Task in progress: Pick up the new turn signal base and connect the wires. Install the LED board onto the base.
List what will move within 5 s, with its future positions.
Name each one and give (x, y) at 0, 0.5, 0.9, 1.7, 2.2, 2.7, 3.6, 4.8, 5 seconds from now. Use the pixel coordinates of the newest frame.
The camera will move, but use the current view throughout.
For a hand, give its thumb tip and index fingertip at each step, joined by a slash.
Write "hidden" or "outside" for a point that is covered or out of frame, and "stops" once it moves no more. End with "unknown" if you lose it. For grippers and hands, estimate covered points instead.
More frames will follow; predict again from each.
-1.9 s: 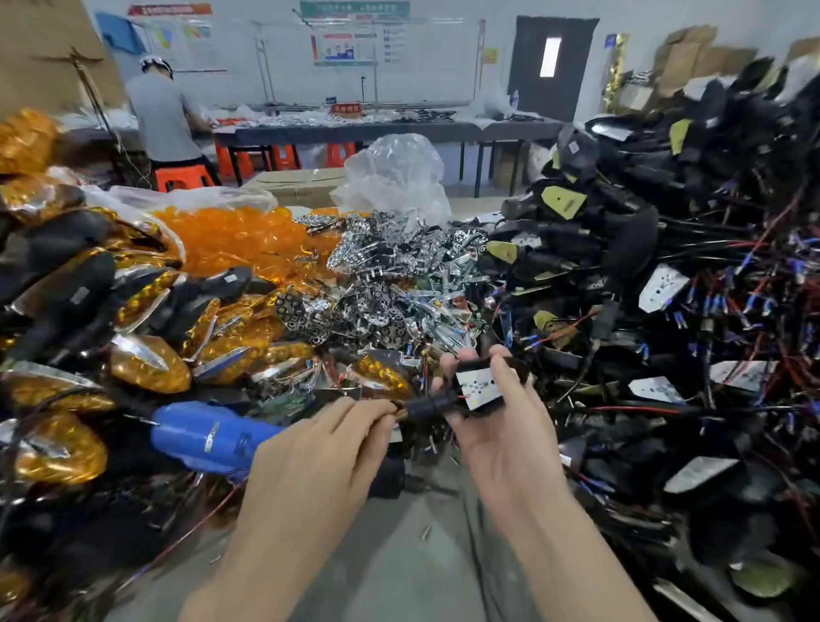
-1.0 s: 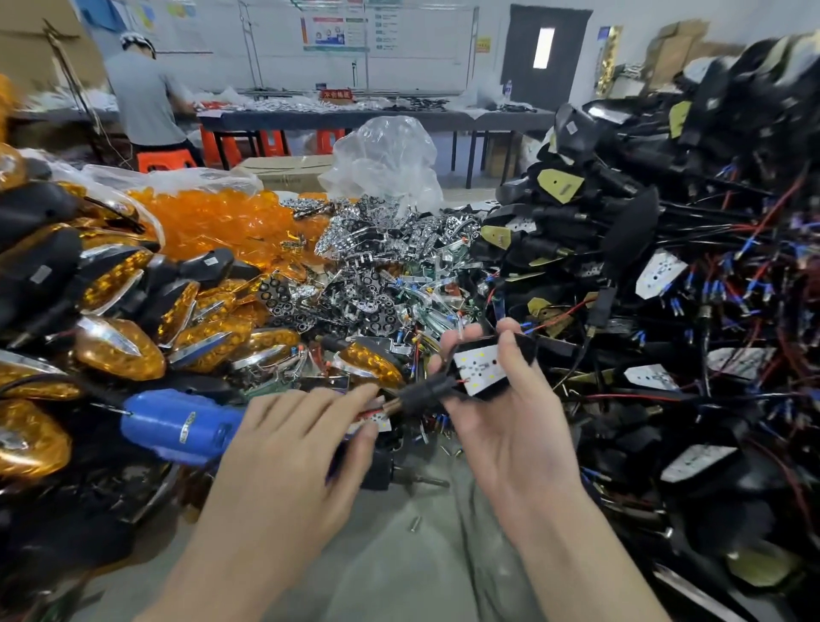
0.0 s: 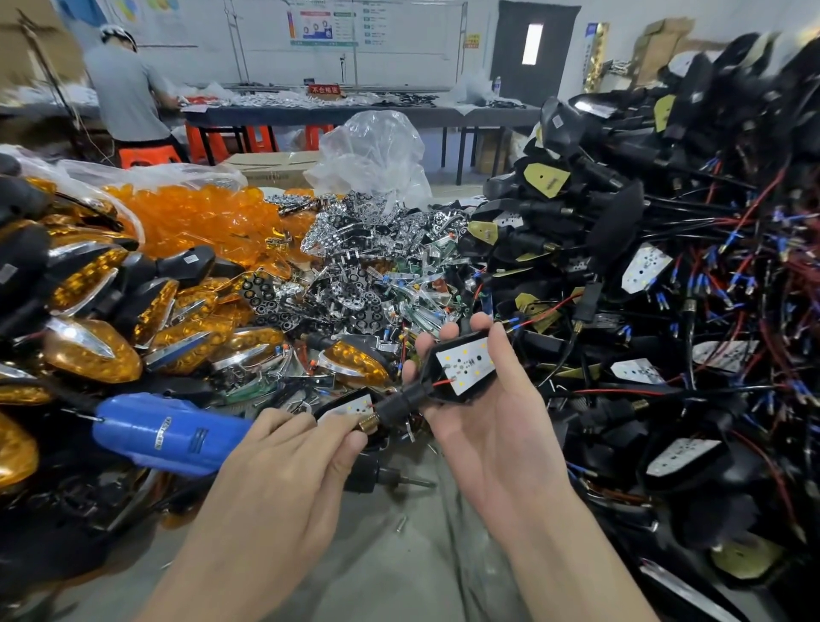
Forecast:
black turn signal base with wires: (464, 365) (475, 370) (508, 368) (481, 368) (481, 365) (487, 364) (470, 359) (459, 367) (458, 366)
chrome LED reflector: hidden hidden hidden hidden (351, 338) (398, 468) (371, 439) (337, 336) (306, 360)
left hand: (352, 430)/(350, 440) (372, 447)/(373, 451) (382, 454)/(387, 460) (388, 313)/(361, 292) (324, 299)/(344, 338) (419, 423)/(399, 425) (393, 409)/(372, 410) (333, 363)/(338, 337) (273, 335)/(347, 349)
right hand: (485, 321)/(466, 320) (491, 324)/(462, 317) (519, 320)/(499, 313) (500, 322)/(481, 320) (498, 321)/(481, 313) (510, 321)/(490, 314) (490, 321)/(438, 335) (480, 329)/(434, 341) (481, 331)/(435, 342)

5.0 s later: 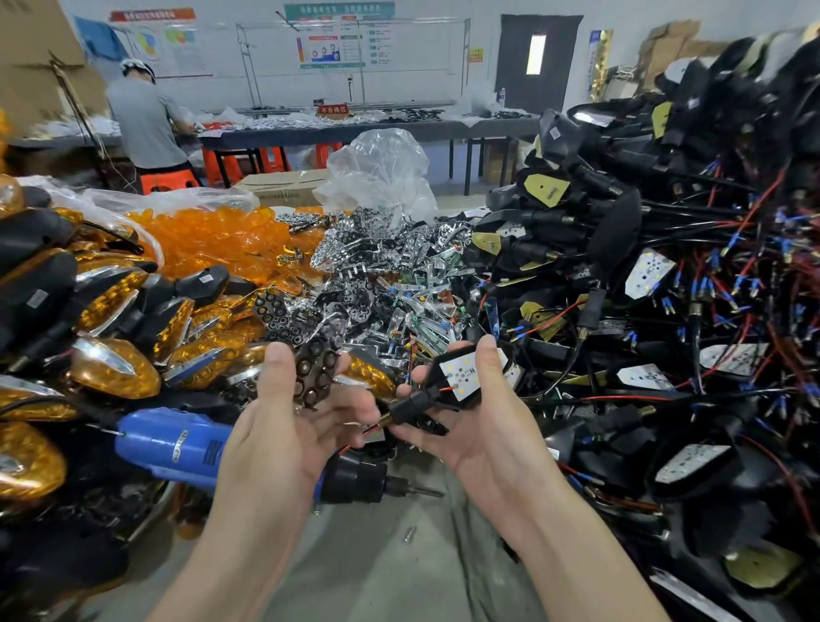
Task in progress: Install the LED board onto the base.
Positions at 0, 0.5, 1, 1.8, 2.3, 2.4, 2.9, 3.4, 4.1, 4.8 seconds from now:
black turn signal base with wires: (464, 375) (462, 374) (459, 374) (457, 367) (443, 387) (443, 388) (447, 377) (473, 367) (506, 354) (504, 356)
chrome LED reflector: (314, 372) (344, 336) (392, 390) (416, 389) (433, 379) (433, 378) (446, 371) (481, 359) (514, 346) (509, 351)
left hand: (282, 349)/(354, 360) (332, 356)/(360, 357) (420, 415)/(403, 361) (446, 432)/(428, 363) (448, 420)/(428, 352) (444, 418)/(426, 350) (439, 414)/(427, 345) (421, 408)/(401, 342) (387, 413)/(404, 405) (399, 431)/(415, 419)
right hand: (484, 340)/(440, 352) (478, 341)/(436, 352) (483, 340)/(437, 348) (449, 353)/(409, 357) (439, 342)/(410, 349) (458, 365)/(427, 349) (428, 360)/(417, 347) (453, 345)/(447, 333) (480, 330)/(478, 324) (475, 339)/(469, 331)

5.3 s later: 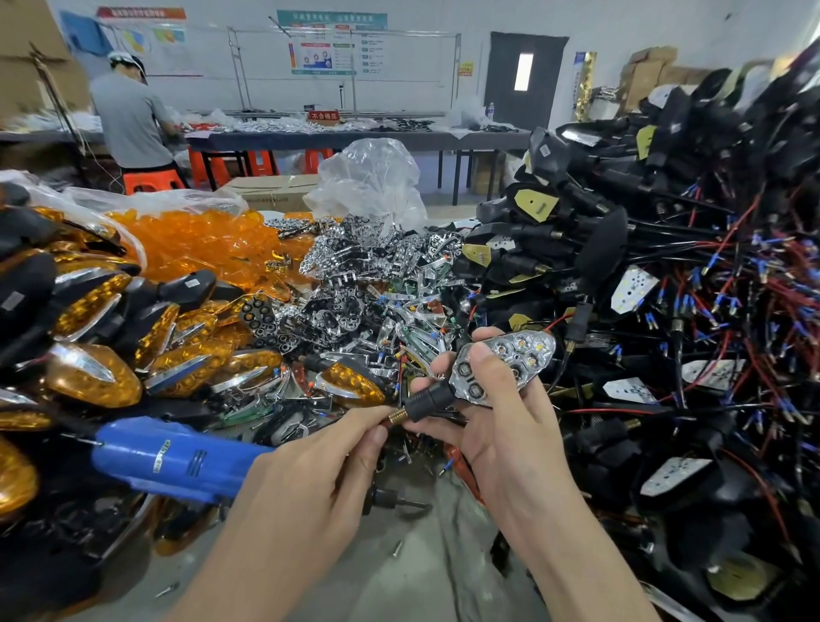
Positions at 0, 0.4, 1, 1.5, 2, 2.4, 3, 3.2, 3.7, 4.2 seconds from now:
black turn signal base with wires: (497, 369) (496, 370) (496, 371) (495, 371) (494, 374) (455, 392) (420, 413) (420, 414) (421, 415) (412, 421)
chrome LED reflector: (504, 365) (502, 366) (501, 367) (500, 367) (500, 369) (458, 386) (420, 410) (420, 410) (422, 411) (412, 416)
left hand: (388, 429)/(406, 418) (385, 441)/(406, 435) (387, 441)/(402, 440) (385, 447)/(403, 437) (395, 455)/(409, 429) (391, 457)/(426, 406) (402, 422)/(420, 369) (404, 427)/(421, 368) (401, 415)/(430, 377) (414, 433)/(432, 410)
right hand: (470, 352)/(462, 343) (465, 355)/(461, 340) (463, 361)/(464, 340) (459, 360)/(461, 343) (464, 357)/(456, 350) (421, 381)/(400, 374) (427, 370)/(391, 365) (423, 377)/(390, 370) (423, 375)/(392, 375) (417, 375)/(379, 391)

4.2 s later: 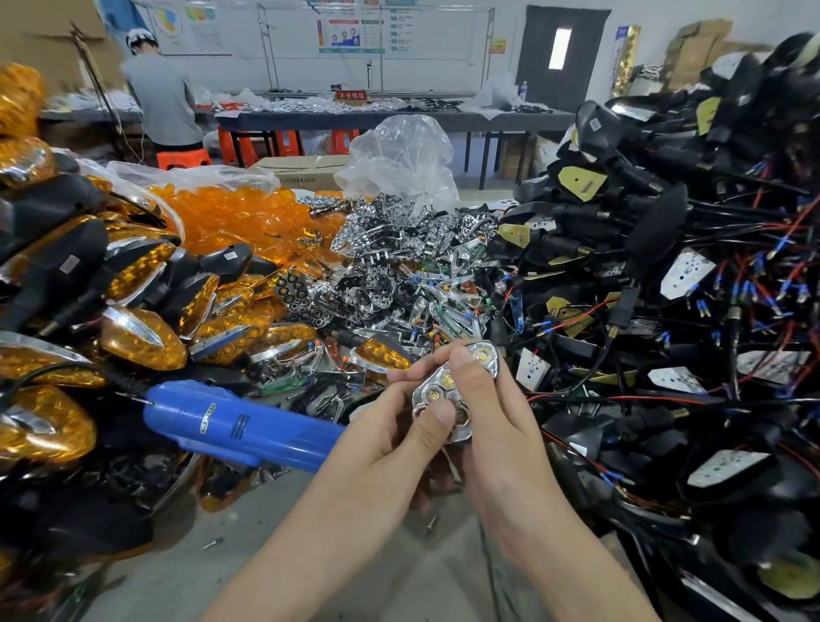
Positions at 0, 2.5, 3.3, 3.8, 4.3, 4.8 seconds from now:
black turn signal base with wires: (454, 396) (509, 387) (548, 383) (554, 384) (554, 381) (456, 406)
chrome LED reflector: (454, 391) (512, 381) (549, 378) (557, 378) (557, 377) (455, 404)
left hand: (457, 407)/(471, 387) (522, 475)/(526, 447) (457, 461)/(442, 510) (466, 462)/(477, 485) (468, 455)/(480, 485) (446, 406)/(468, 391)
right hand: (461, 350)/(419, 365) (521, 326)/(500, 340) (569, 310)/(547, 343) (578, 314)/(555, 344) (575, 316)/(555, 343) (473, 346)/(436, 381)

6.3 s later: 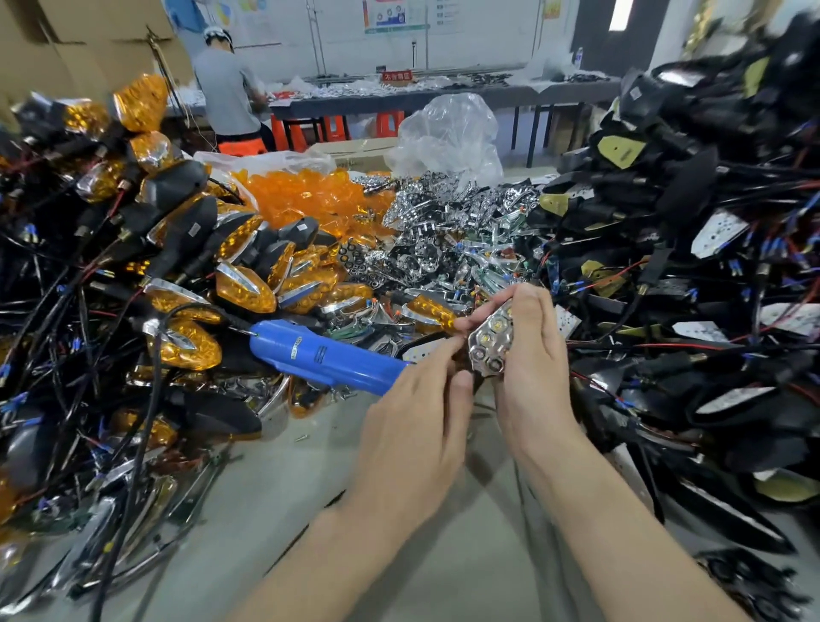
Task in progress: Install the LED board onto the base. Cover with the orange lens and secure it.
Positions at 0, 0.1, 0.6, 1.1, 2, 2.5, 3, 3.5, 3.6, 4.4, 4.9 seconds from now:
black turn signal base with wires: (500, 340) (513, 335) (522, 332) (505, 309) (481, 235) (495, 250) (493, 252) (515, 246) (520, 261) (485, 305) (503, 290)
chrome LED reflector: (497, 336) (511, 332) (521, 329) (505, 304) (481, 232) (496, 247) (494, 248) (516, 242) (520, 256) (485, 301) (503, 287)
orange lens: hidden hidden hidden hidden hidden hidden hidden (414, 200) (415, 211) (435, 290) (418, 269)
handful of orange lenses: hidden hidden hidden hidden hidden (331, 217) (394, 239) (392, 248) (396, 234) (369, 278) (390, 286)
left hand: (469, 367)/(473, 334) (450, 359)/(466, 339) (416, 266)/(429, 270) (364, 231)/(370, 229) (361, 200)/(344, 185) (339, 207)/(312, 206) (432, 222)/(422, 227) (421, 200)/(423, 170) (418, 204)/(419, 178) (430, 257)/(449, 260) (445, 279)/(421, 233)
right hand: (516, 287)/(490, 302) (532, 280)/(503, 295) (547, 282)/(516, 297) (490, 290)/(501, 270) (467, 213)/(478, 195) (480, 231)/(487, 212) (479, 233)/(487, 216) (496, 223)/(501, 201) (496, 238)/(501, 215) (461, 274)/(466, 261) (500, 243)/(489, 248)

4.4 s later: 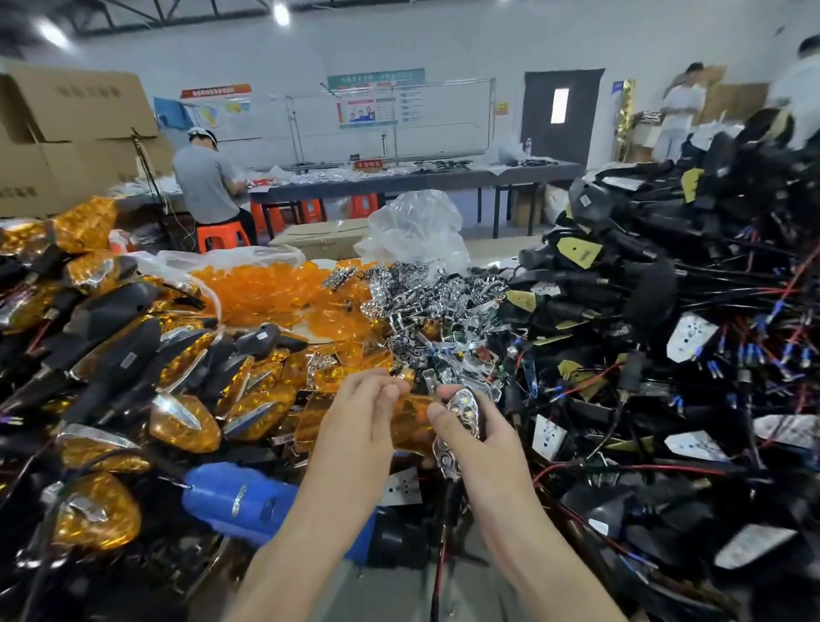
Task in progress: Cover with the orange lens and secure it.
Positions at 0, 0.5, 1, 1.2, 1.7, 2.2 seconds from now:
black turn signal base with wires: (456, 436) (474, 423) (503, 408) (498, 407) (492, 412) (472, 424)
chrome LED reflector: (456, 432) (474, 419) (503, 405) (497, 405) (491, 409) hidden
orange lens: (400, 421) (377, 405) (438, 429) (443, 431) (439, 432) (456, 427)
handful of orange lenses: (320, 423) (342, 441) stops
left hand: (392, 383)/(413, 385) (408, 419)/(380, 361) (467, 452)/(455, 399) (472, 451)/(458, 404) (478, 462)/(461, 404) (480, 467)/(460, 392)
right hand: (428, 399)/(431, 387) (465, 370)/(455, 372) (496, 380)/(483, 358) (495, 381)/(476, 364) (481, 392)/(468, 367) (479, 378)/(439, 389)

